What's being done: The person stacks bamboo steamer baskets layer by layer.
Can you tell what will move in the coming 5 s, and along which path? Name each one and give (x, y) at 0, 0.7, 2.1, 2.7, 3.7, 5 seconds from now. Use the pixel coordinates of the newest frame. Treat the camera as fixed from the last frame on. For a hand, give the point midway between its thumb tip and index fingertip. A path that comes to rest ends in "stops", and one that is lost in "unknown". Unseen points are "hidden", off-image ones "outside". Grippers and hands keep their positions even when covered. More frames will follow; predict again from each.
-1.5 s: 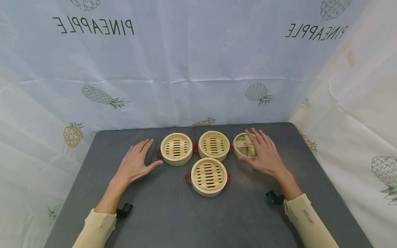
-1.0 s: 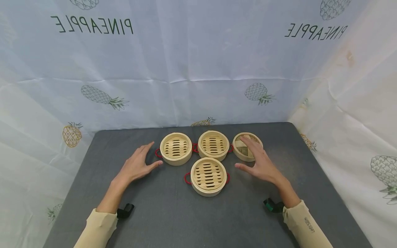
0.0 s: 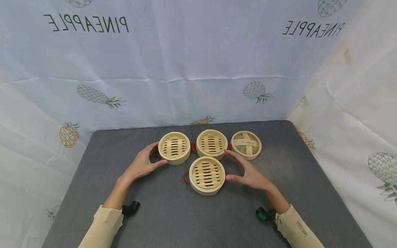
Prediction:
bamboo steamer basket with red handles: (207, 175) (207, 175) (206, 176) (205, 177) (204, 176) (201, 160)
right hand: (226, 164) (219, 171) (210, 178) (208, 178) (207, 177) (205, 161)

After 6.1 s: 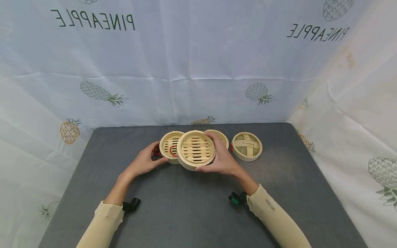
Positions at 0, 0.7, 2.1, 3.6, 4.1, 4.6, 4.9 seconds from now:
bamboo steamer basket with red handles: (196, 150) (190, 145) (181, 142) (176, 142) stops
right hand: (199, 150) (192, 145) (184, 142) (178, 141) stops

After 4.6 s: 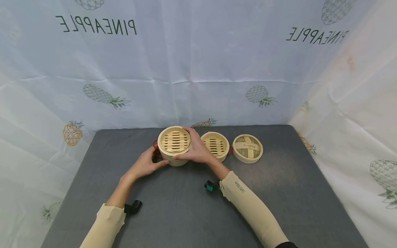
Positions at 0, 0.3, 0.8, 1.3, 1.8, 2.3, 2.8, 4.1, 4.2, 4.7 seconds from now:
right hand: (177, 142) (177, 143) (177, 142) (177, 141) (177, 141) (177, 141) (177, 141) (196, 138) (198, 138) (208, 139)

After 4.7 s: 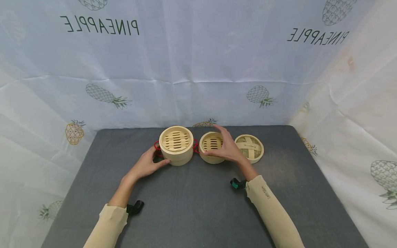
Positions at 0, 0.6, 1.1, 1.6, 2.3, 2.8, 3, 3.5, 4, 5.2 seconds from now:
right hand: (209, 139) (212, 141) (213, 143) (213, 144) (214, 145) (214, 145) (214, 145) (214, 145) (215, 146) (218, 146)

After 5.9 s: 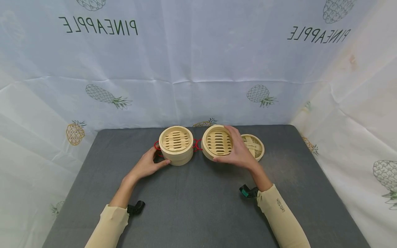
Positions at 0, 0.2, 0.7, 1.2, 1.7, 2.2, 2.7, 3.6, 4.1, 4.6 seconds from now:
bamboo steamer basket with red handles: (218, 143) (218, 142) (217, 138) (215, 136) (213, 134) (210, 134) (206, 132) (196, 130) (190, 130) (185, 129)
right hand: (219, 142) (219, 141) (218, 138) (216, 136) (214, 135) (210, 133) (206, 131) (197, 129) (190, 127) (185, 126)

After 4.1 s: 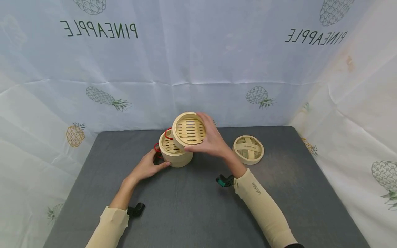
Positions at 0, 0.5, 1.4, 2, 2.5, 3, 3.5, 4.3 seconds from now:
bamboo steamer basket with red handles: (190, 131) (185, 131) (180, 133) (176, 135) stops
right hand: (190, 129) (185, 128) (180, 132) (176, 134) (174, 134) (173, 134) (172, 134) (175, 130)

